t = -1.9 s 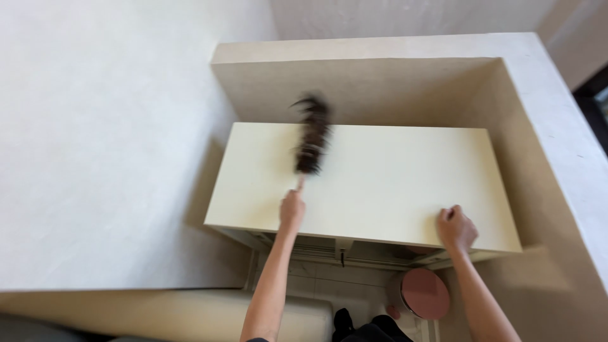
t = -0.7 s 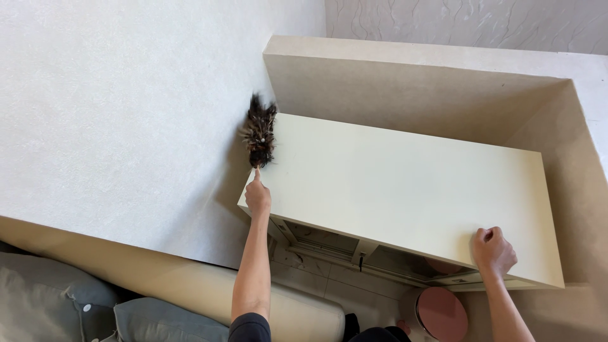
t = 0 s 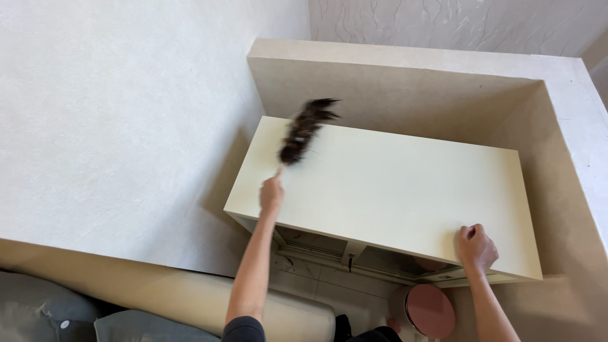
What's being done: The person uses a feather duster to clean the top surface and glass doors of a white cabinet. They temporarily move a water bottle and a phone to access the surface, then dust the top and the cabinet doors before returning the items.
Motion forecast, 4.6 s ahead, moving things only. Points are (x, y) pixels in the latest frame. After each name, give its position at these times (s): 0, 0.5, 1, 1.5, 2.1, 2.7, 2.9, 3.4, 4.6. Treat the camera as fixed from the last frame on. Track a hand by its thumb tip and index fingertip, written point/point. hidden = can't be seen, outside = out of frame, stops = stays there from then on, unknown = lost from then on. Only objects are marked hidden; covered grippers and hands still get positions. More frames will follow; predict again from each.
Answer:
brown feather duster with wooden handle: (298, 141) (346, 150) (355, 157) (342, 154) (525, 192) (546, 216) (542, 252) (548, 286) (498, 238)
left hand: (275, 183)/(281, 166) (330, 193)/(336, 177) (351, 201)/(346, 187) (326, 203)/(328, 201) (344, 213)/(340, 200) (344, 213)/(338, 200) (343, 213)/(337, 201) (374, 246)/(361, 225) (363, 261)/(365, 230)
right hand: (470, 228)/(469, 234) (470, 230)/(469, 237) (356, 197)/(351, 200) (353, 185)/(353, 197) (518, 236)/(514, 234) (557, 251)/(558, 250) (560, 271)/(563, 268) (557, 334)/(552, 327) (472, 285)/(471, 271)

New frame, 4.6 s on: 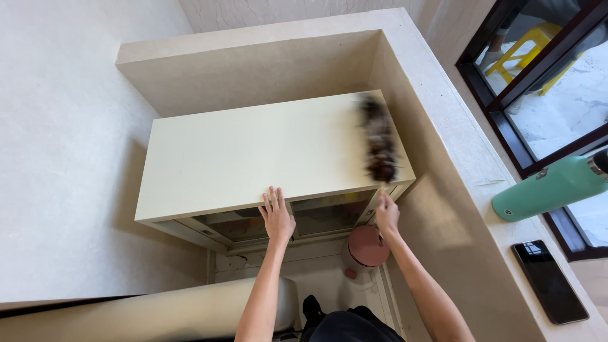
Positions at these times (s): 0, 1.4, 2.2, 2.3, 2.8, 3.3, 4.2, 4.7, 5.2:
brown feather duster with wooden handle: (381, 155) (310, 181) (231, 184) (187, 193) (303, 175) (154, 194) (214, 169) (181, 179) (145, 184)
left hand: (286, 215)/(278, 187) (285, 221)/(284, 223) (231, 226)/(239, 229) (207, 228)/(217, 230) (281, 221)/(281, 207) (171, 237)/(164, 227) (221, 212)/(221, 208) (191, 219)/(188, 216) (163, 222)/(165, 225)
right hand: (375, 200)/(372, 190) (355, 168)/(356, 176) stops

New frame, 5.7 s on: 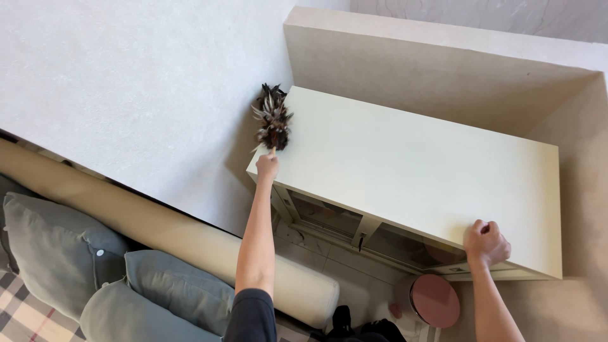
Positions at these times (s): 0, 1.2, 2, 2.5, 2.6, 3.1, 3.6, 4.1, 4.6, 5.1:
brown feather duster with wooden handle: (274, 127) (245, 179) (278, 154) (284, 141) (282, 148) (265, 182) (266, 187) (276, 193) (270, 190) (292, 133)
left hand: (274, 157)/(273, 154) (257, 224)/(250, 213) (298, 211)/(298, 204) (290, 216)/(292, 208) (293, 213)/(294, 202) (305, 218)/(308, 212) (302, 219)/(308, 217) (307, 219)/(313, 219) (311, 214)/(316, 213) (312, 201)/(318, 200)
right hand: (485, 222)/(480, 229) (462, 212)/(458, 220) (311, 193)/(311, 193) (325, 166)/(322, 161) (323, 169)/(320, 165) (319, 187)/(313, 183) (329, 203)/(311, 190) (335, 205)/(316, 193) (325, 201)/(317, 193) (333, 166)/(328, 158)

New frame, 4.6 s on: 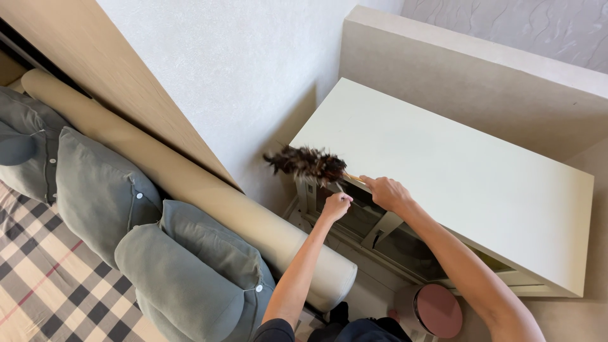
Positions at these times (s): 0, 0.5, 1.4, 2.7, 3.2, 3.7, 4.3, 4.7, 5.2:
brown feather duster with wooden handle: (317, 166) (348, 117) (343, 97) (413, 90) (491, 125) (596, 169) (606, 187) (541, 161) (541, 164)
left hand: (346, 199)/(351, 200) (352, 186)/(356, 187) (374, 158)/(372, 149) (375, 158)/(369, 150) (373, 157)/(368, 149) (374, 161)/(370, 155) stops
right hand: (368, 185)/(361, 177) (381, 154)/(377, 148) (393, 112)/(385, 105) (457, 110)/(455, 110) (536, 156)/(529, 153) (595, 199)/(592, 200) outside (569, 210)/(564, 207) (530, 206)/(530, 205)

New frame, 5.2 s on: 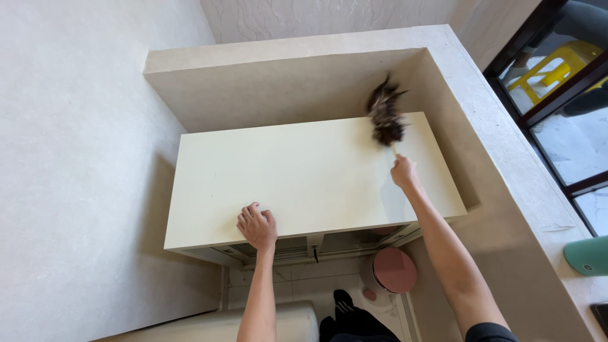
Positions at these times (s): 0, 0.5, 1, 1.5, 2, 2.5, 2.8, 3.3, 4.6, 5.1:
brown feather duster with wooden handle: (386, 122) (337, 135) (431, 143) (393, 152) (436, 134) (408, 128) (418, 124) (382, 125) (222, 134) (177, 153)
right hand: (399, 159)/(398, 157) (377, 175)/(373, 167) (433, 192)/(430, 186) (426, 199)/(427, 191) (432, 181)/(430, 175) (426, 173)/(425, 167) (425, 172)/(425, 167) (400, 165)/(393, 164) (258, 164)/(253, 168) (227, 166)/(226, 171)

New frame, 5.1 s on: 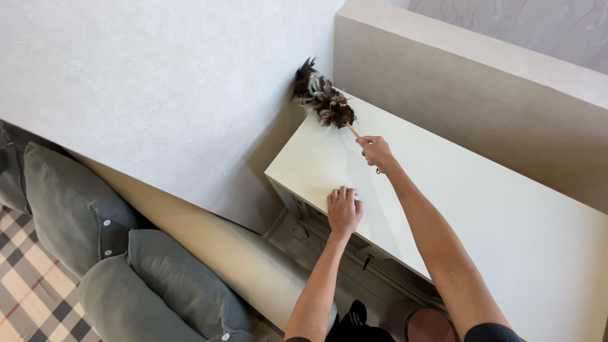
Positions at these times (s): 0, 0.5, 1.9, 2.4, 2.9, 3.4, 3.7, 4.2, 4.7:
brown feather duster with wooden handle: (329, 104) (299, 156) (360, 252) (444, 316) outside outside outside outside outside
left hand: (356, 200)/(355, 195) (358, 218)/(355, 210) (335, 255)/(337, 250) (396, 271)/(402, 256) (438, 307)/(443, 284) (437, 317)/(450, 290) (435, 320)/(452, 294) (441, 332)/(457, 303) (445, 340)/(452, 302)
right hand: (360, 141)/(355, 144) (353, 173)/(348, 170) (400, 269)/(400, 265) (512, 334)/(501, 328) outside outside outside outside outside

